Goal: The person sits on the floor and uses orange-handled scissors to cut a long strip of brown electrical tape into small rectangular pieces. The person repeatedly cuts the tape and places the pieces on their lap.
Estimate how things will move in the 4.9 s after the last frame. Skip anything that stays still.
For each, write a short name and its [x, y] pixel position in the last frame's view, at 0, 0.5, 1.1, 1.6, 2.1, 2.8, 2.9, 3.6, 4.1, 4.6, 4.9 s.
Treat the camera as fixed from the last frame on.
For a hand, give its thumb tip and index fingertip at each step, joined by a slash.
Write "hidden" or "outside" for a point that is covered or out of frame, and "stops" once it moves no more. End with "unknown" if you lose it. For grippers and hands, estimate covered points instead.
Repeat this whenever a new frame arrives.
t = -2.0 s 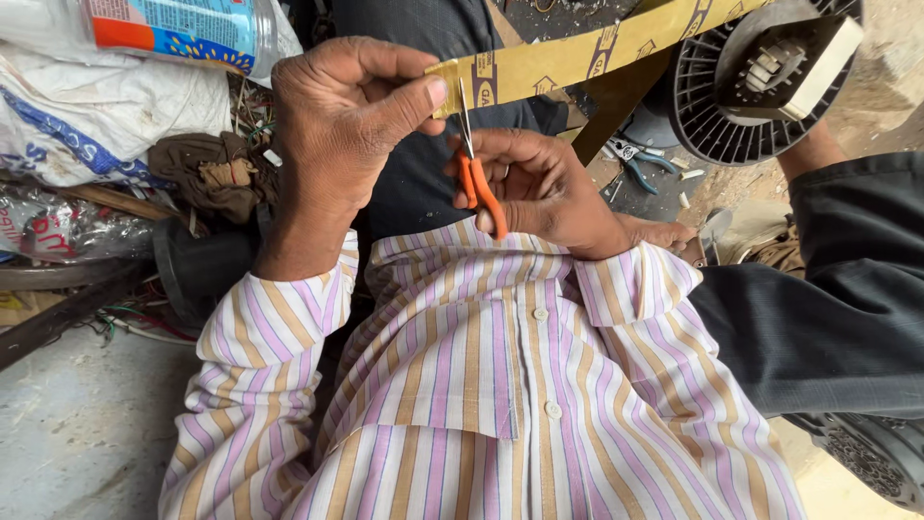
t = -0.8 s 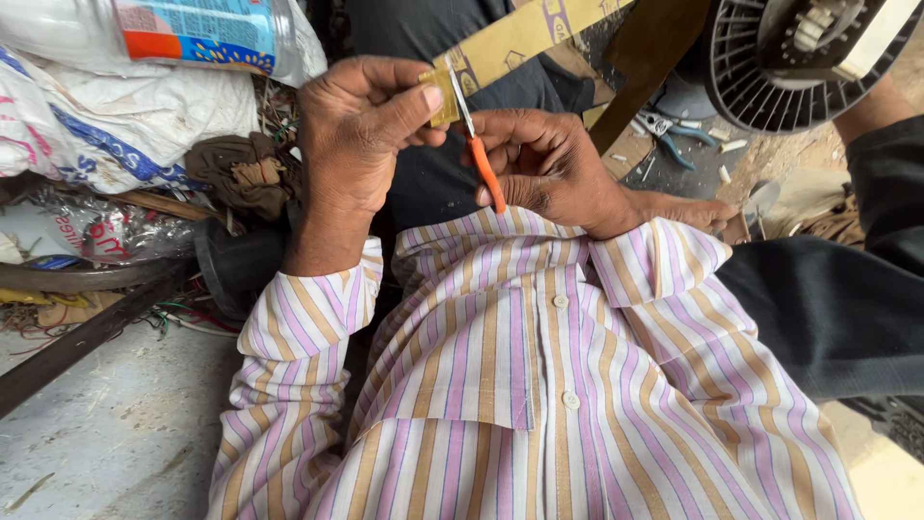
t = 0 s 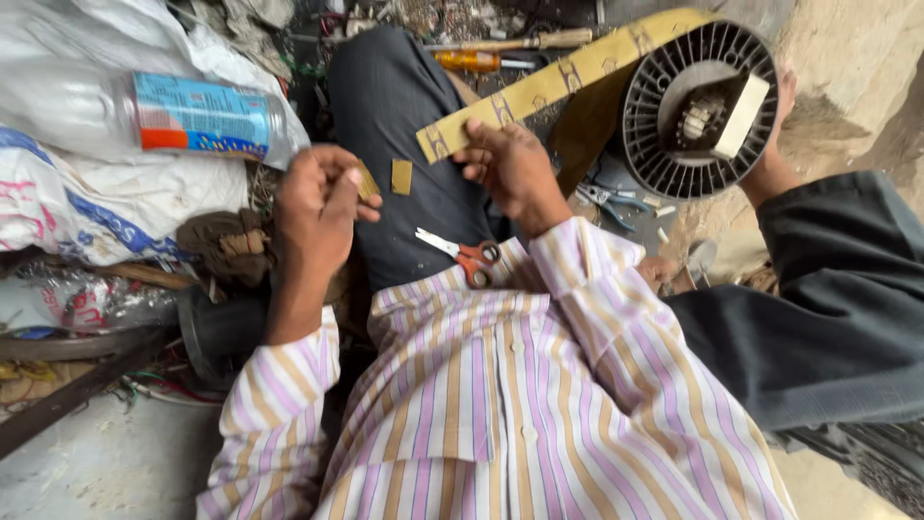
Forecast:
orange-handled scissors: [461, 253] [461, 253] [461, 253] [439, 255] [448, 239] [405, 230] [405, 228] [407, 229] [431, 259] stops
long strip of brown tape: [556, 81] [560, 121] [550, 135] [483, 138] [432, 144] [436, 153] [443, 150] [500, 105] [503, 102] [504, 108] [495, 120]
small brown tape template piece: [364, 181] [414, 192] [428, 194] [407, 180] [374, 172] [374, 181] [377, 181] [382, 203] [368, 191] [370, 193] [384, 181]
left hand: [360, 171]/[357, 164] [412, 192]/[399, 174] [422, 190]/[415, 180] [398, 169]/[394, 162] [354, 160]/[358, 158] [354, 169]/[355, 167] [360, 169]/[358, 165] [372, 197]/[372, 193] [348, 178]/[346, 168] [363, 188]/[353, 175] [378, 177]/[364, 165]
right hand: [471, 123]/[467, 128] [441, 205]/[438, 187] [454, 201]/[450, 182] [452, 243]/[448, 225] [453, 269]/[435, 226] [427, 264]/[400, 218] [426, 265]/[402, 215] [430, 262]/[404, 221] [465, 259]/[452, 259] [452, 154]/[446, 151] [426, 176]/[417, 164]

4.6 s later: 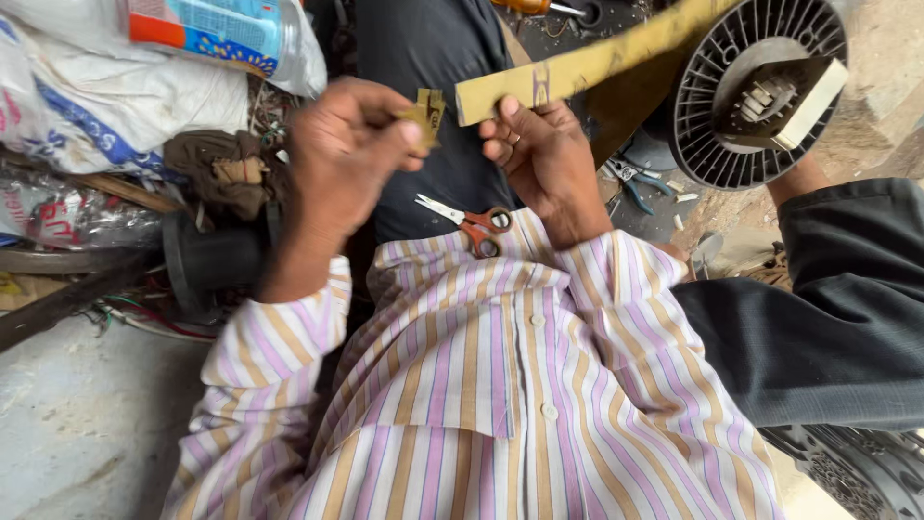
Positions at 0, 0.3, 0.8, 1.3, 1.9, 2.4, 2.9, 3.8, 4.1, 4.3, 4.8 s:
orange-handled scissors: [466, 222] [466, 222] [466, 222] [466, 222] [461, 225] [462, 205] [407, 174] [423, 163] [450, 197] [463, 217] [478, 221]
long strip of brown tape: [585, 66] [590, 75] [558, 89] [591, 86] [572, 44] [498, 41] [499, 53] [468, 33] [493, 46] [503, 39] [683, 105]
small brown tape template piece: [416, 130] [437, 119] [449, 111] [460, 107] [429, 94] [369, 86] [373, 99] [393, 121] [394, 140] [392, 134] [396, 142]
left hand: [409, 122]/[401, 105] [432, 114]/[419, 95] [446, 100]/[438, 84] [453, 94]/[444, 88] [421, 83]/[417, 74] [358, 78]/[355, 73] [364, 85]/[358, 78] [382, 110]/[382, 104] [382, 121]/[384, 115] [388, 122]/[387, 115] [397, 139]/[395, 137]
right hand: [510, 107]/[503, 102] [488, 124]/[480, 108] [481, 122]/[479, 102] [488, 121]/[483, 101] [484, 235]/[471, 208] [470, 242]/[449, 190] [423, 223]/[396, 154] [430, 207]/[414, 149] [457, 234]/[444, 176] [495, 249]/[467, 237] [567, 130]/[558, 124]

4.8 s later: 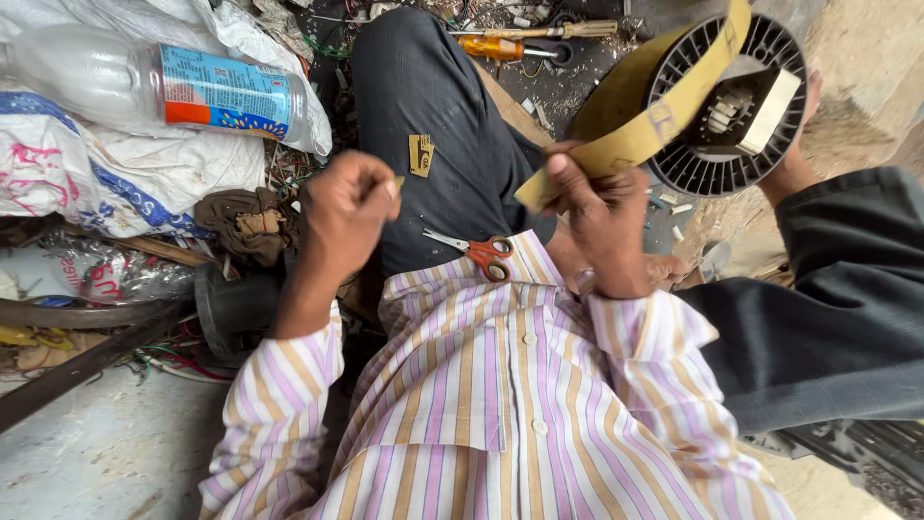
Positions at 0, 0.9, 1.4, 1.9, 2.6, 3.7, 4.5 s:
orange-handled scissors: [472, 250] [472, 250] [472, 250] [472, 250] [475, 243] [450, 210] [450, 195]
long strip of brown tape: [653, 127] [629, 108] [622, 106] [626, 109] [540, 59] [548, 87] [553, 82]
small brown tape template piece: [397, 185] [462, 153] [465, 149] [467, 159] [403, 130] [421, 143] [424, 156]
left hand: [397, 182]/[395, 180] [461, 151]/[451, 141] [463, 150]/[457, 138] [463, 152]/[460, 139] [401, 128]/[396, 117] [414, 136]/[408, 127] [418, 150]/[415, 142]
right hand: [550, 159]/[542, 154] [509, 146]/[499, 126] [491, 162]/[491, 144] [496, 169]/[495, 149] [485, 270]/[469, 226] [459, 251]/[441, 191] [462, 234]/[448, 180]

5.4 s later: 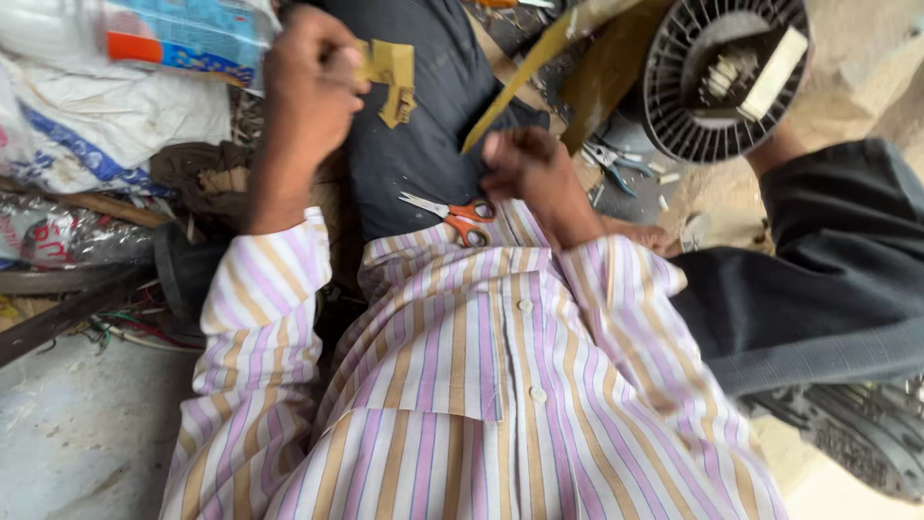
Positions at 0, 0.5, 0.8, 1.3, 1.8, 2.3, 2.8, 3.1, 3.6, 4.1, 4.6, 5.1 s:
orange-handled scissors: [450, 215] [450, 215] [450, 215] [450, 215] [450, 215] [446, 214] [445, 206] [436, 183] [434, 180] [443, 178] [438, 222] [460, 220]
long strip of brown tape: [537, 58] [551, 71] [546, 86] [550, 94] [551, 93] [548, 64] [515, 55] [505, 71] [500, 62] [569, 35] [569, 35] [589, 53]
small brown tape template piece: [367, 61] [428, 146] [433, 136] [441, 136] [439, 129] [416, 119] [392, 113] [398, 117] [405, 119] [420, 139] [383, 69] [371, 81]
left hand: [351, 51]/[347, 46] [417, 135]/[408, 124] [427, 134]/[417, 120] [436, 125]/[433, 118] [434, 123]/[431, 113] [410, 116]/[405, 107] [386, 104]/[379, 95] [392, 108]/[383, 100] [396, 112]/[390, 102] [405, 133]/[401, 122] [373, 53]/[371, 45] [365, 69]/[364, 59]
right hand: [496, 145]/[500, 147] [491, 116]/[479, 115] [479, 133]/[471, 125] [469, 141]/[464, 124] [470, 137]/[462, 122] [473, 236]/[460, 210] [459, 247]/[435, 191] [445, 230]/[422, 170] [441, 227]/[421, 168] [443, 218]/[428, 166] [474, 240]/[455, 226] [487, 99]/[484, 111]

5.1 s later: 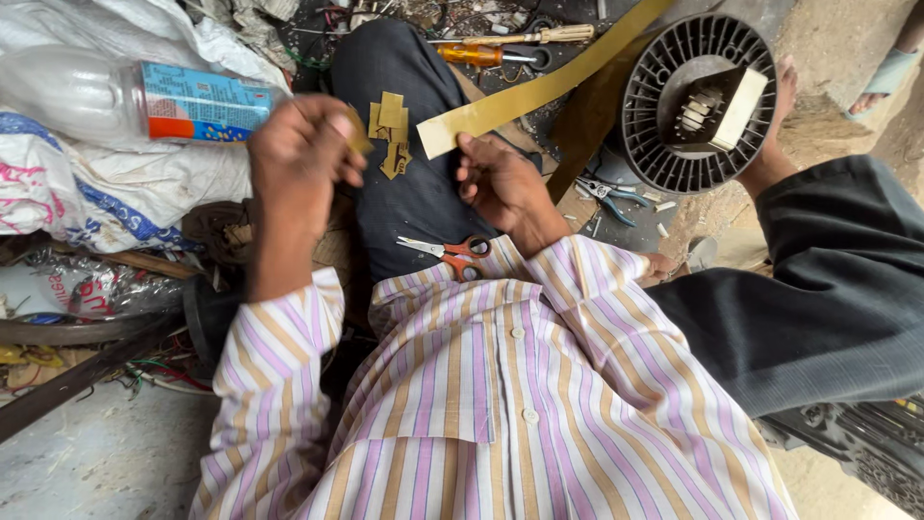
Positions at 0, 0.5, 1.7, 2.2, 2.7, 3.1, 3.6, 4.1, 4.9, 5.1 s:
orange-handled scissors: [448, 254] [448, 254] [448, 254] [448, 254] [438, 239] [423, 225] [422, 212] [417, 206] [450, 258] [445, 248]
long strip of brown tape: [549, 87] [508, 113] [523, 114] [516, 118] [450, 112] [450, 121] [485, 114] [492, 112] [548, 79] [548, 79]
small brown tape template piece: [357, 131] [412, 170] [431, 170] [429, 169] [387, 148] [384, 156] [408, 158] [414, 170] [368, 134] [381, 111]
left hand: [350, 122]/[349, 113] [404, 164]/[394, 149] [421, 162]/[419, 152] [425, 159]/[421, 150] [378, 139]/[375, 136] [380, 144]/[375, 139] [400, 150]/[394, 143] [406, 161]/[401, 153] [367, 126]/[362, 113] [368, 97]/[367, 90]
right hand: [466, 135]/[465, 146] [462, 165]/[454, 148] [454, 175]/[450, 155] [456, 172]/[453, 155] [472, 263]/[453, 230] [454, 259]/[429, 212] [446, 245]/[427, 199] [445, 244]/[427, 196] [479, 268]/[466, 250] [486, 246]/[488, 233]

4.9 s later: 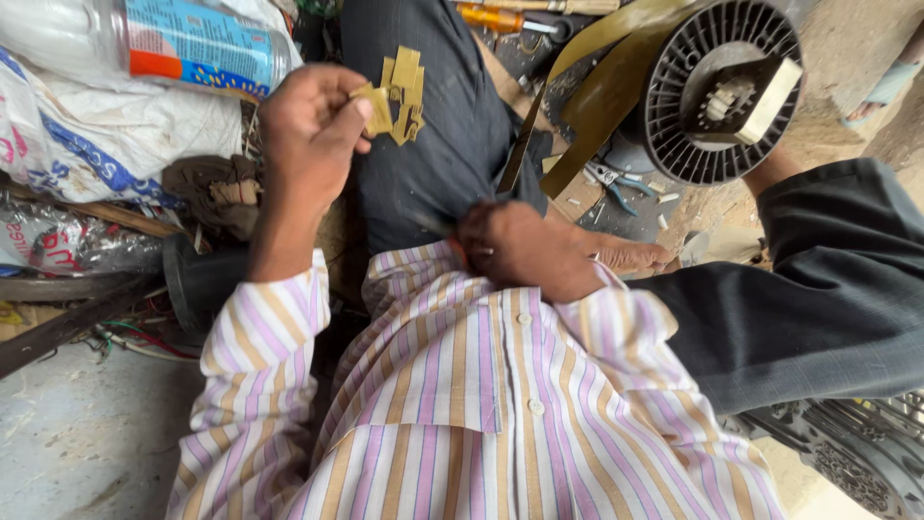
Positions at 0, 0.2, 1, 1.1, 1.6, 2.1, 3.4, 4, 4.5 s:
orange-handled scissors: [459, 250] [461, 241] [461, 241] [461, 241] [461, 241] [461, 241] [438, 226] [429, 203] [437, 195]
long strip of brown tape: [560, 65] [560, 65] [556, 104] [555, 107] [552, 122] [549, 124] [491, 86] [498, 98] [522, 104]
small brown tape template piece: [370, 110] [383, 86] [435, 169] [435, 160] [447, 163] [447, 165] [394, 137] [408, 143] [423, 157]
left hand: [368, 102]/[364, 87] [369, 70]/[369, 61] [439, 169]/[425, 151] [438, 165]/[420, 141] [446, 158]/[435, 150] [440, 157]/[438, 147] [391, 129]/[384, 120] [402, 134]/[396, 125] [416, 151]/[410, 142]
right hand: [477, 258]/[465, 238] [487, 237]/[489, 223] [501, 134]/[495, 117] [488, 150]/[488, 123] [472, 173]/[467, 156] [472, 174]/[469, 154] [463, 261]/[437, 216] [453, 239]/[432, 186] [458, 232]/[438, 181]

